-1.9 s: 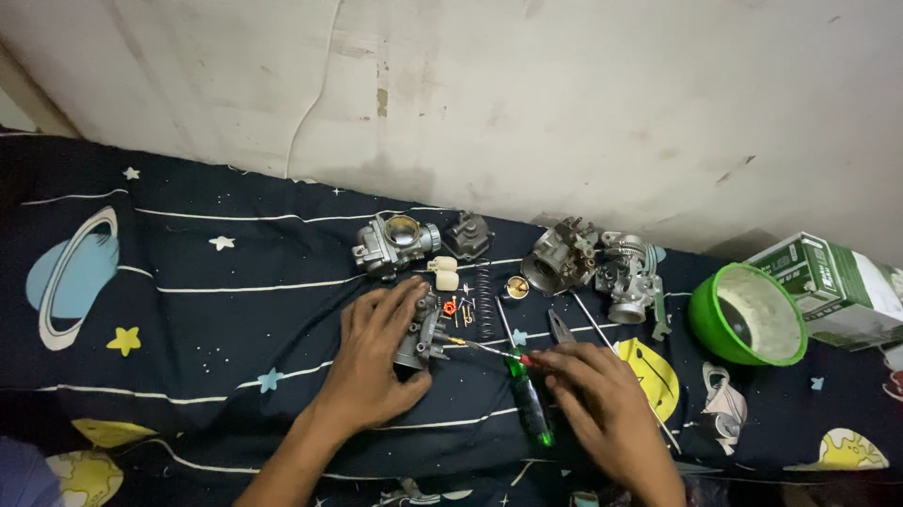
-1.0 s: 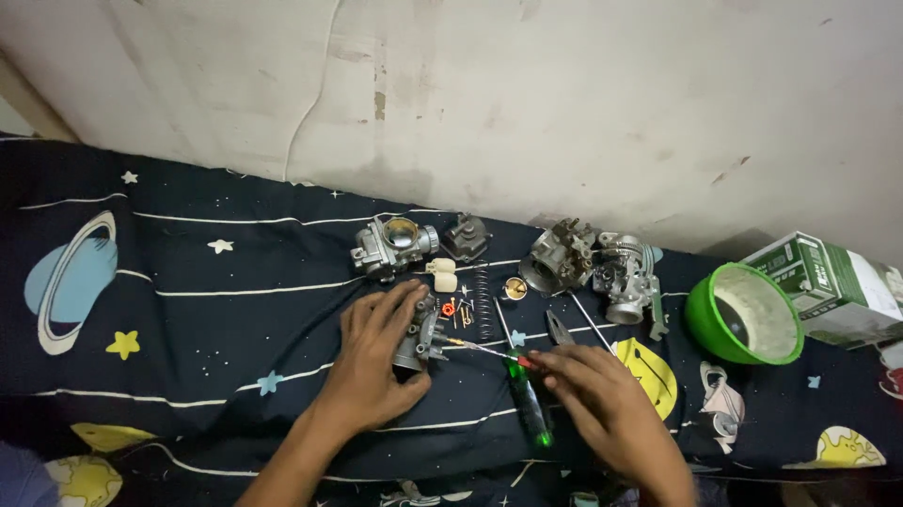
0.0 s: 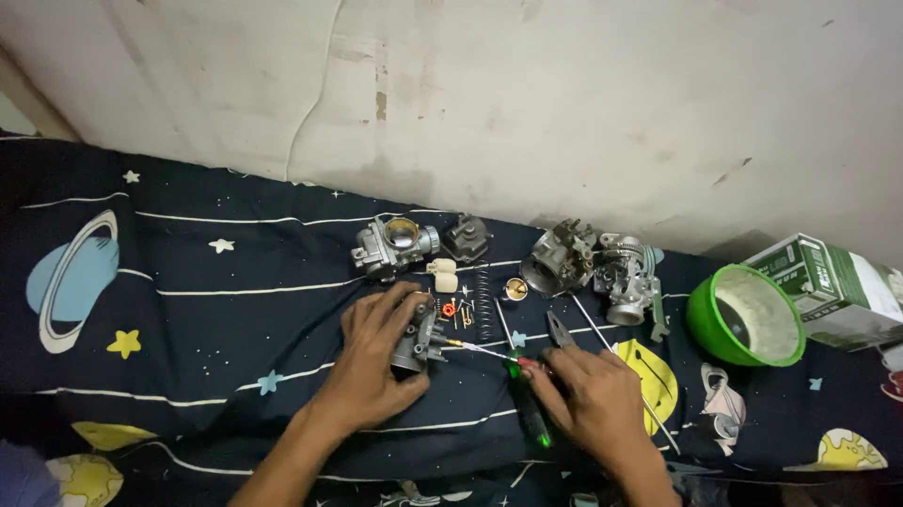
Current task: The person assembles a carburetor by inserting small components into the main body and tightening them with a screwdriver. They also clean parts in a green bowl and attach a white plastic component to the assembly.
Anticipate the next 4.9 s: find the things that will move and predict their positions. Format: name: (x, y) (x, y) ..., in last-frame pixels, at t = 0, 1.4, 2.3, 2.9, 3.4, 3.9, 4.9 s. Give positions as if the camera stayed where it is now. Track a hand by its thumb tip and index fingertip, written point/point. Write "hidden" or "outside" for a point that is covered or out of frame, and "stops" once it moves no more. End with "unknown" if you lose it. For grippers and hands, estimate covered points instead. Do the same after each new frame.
open grey carburetor body: (416, 338) (410, 331) (395, 342) (395, 365) (395, 365) (396, 364) (393, 354)
red-handled screwdriver: (526, 362) (547, 360) (553, 355) hidden hidden hidden hidden
left hand: (420, 377)/(429, 298) (430, 367)/(407, 282) (416, 390)/(359, 271) (406, 417)/(398, 318) (400, 417)/(401, 316) (394, 395)/(393, 305) (432, 359)/(413, 304)
right hand: (528, 373)/(543, 366) (550, 386)/(555, 368) (534, 371)/(547, 356) (463, 341)/(466, 315) (467, 341)/(468, 310) (466, 347)/(468, 312) (467, 339)/(482, 328)

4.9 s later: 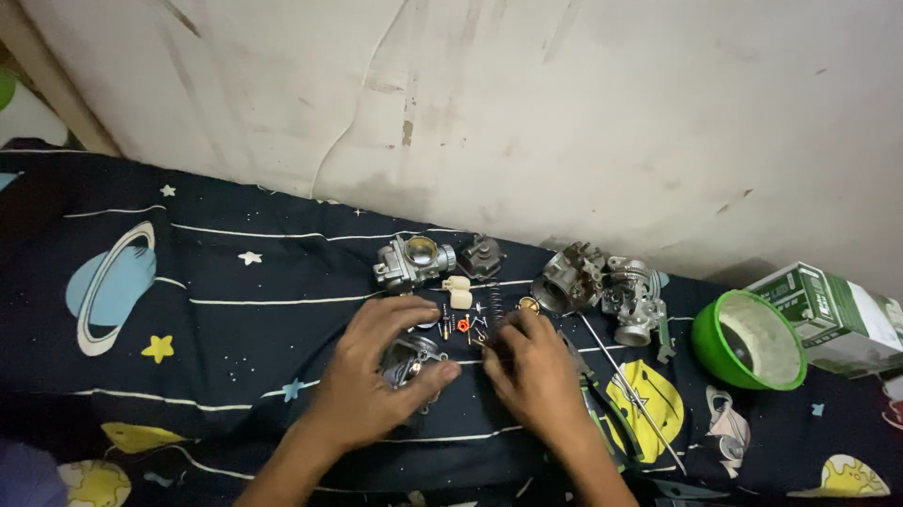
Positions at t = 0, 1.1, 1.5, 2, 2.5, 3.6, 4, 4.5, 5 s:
open grey carburetor body: (411, 366) (384, 358) stops
small brass jet: hidden (654, 383) (728, 373) (777, 338) hidden hidden hidden hidden (769, 332)
left hand: (455, 370)/(438, 317) (604, 378)/(593, 371) (670, 371)/(663, 361) (733, 343)/(730, 334) (733, 334)/(729, 315) (752, 341)/(738, 312) (749, 346)/(734, 316) (748, 346)/(732, 317) (740, 342)/(734, 314)
right hand: (482, 353)/(496, 343) (630, 388)/(632, 384) (700, 382)/(700, 381) (756, 349)/(756, 347) (733, 346)/(733, 339) (720, 345)/(725, 342) (726, 340)/(730, 337) (725, 345)/(728, 340) (755, 344)/(757, 339)

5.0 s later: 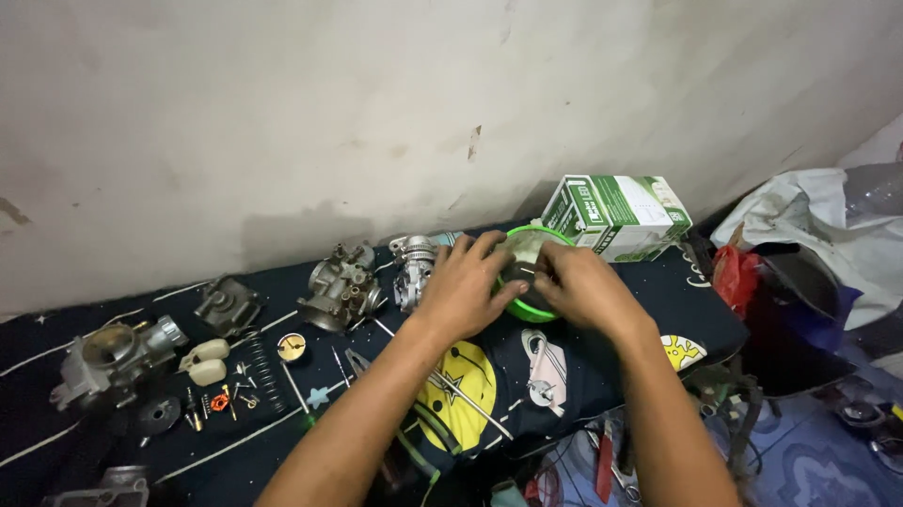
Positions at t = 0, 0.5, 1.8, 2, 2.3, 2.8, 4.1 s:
open grey carburetor body: (110, 490) (110, 490) (110, 490) (110, 490) (168, 494) (192, 492) (183, 500)
small brass jet: (529, 272) (514, 279) (246, 397) (201, 428) (157, 460) outside outside
left hand: (520, 287)/(510, 260) (501, 287)/(502, 265) (228, 420)/(231, 382) (150, 474)/(154, 426) outside/(110, 458) outside/(132, 463) outside/(123, 462)
right hand: (540, 280)/(545, 272) (524, 287)/(515, 271) (259, 399)/(262, 389) (213, 435)/(211, 419) (144, 484)/(141, 448) outside/(82, 502) outside

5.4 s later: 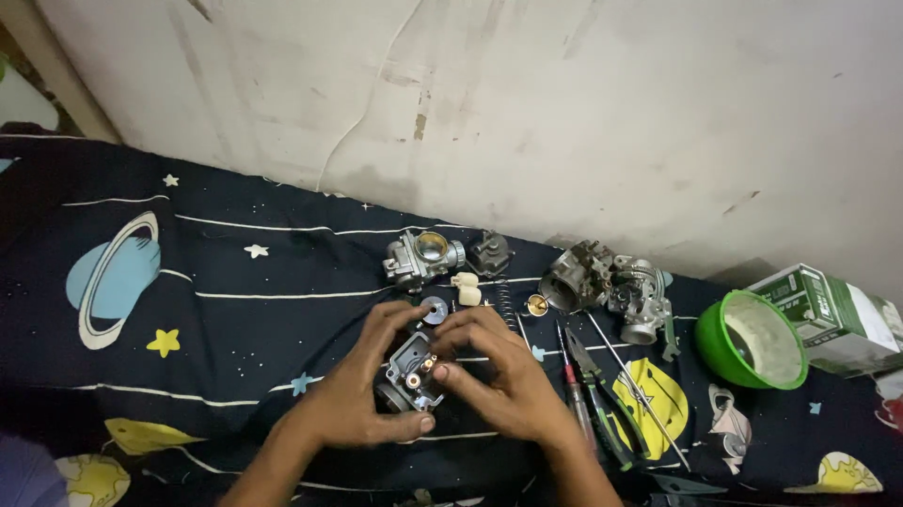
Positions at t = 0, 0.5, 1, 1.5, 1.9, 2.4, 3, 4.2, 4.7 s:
left hand: (434, 425)/(431, 309) (431, 421)/(431, 330) (428, 420)/(435, 324) (426, 419)/(434, 325) (428, 416)/(435, 320) (426, 415)/(428, 325) stops

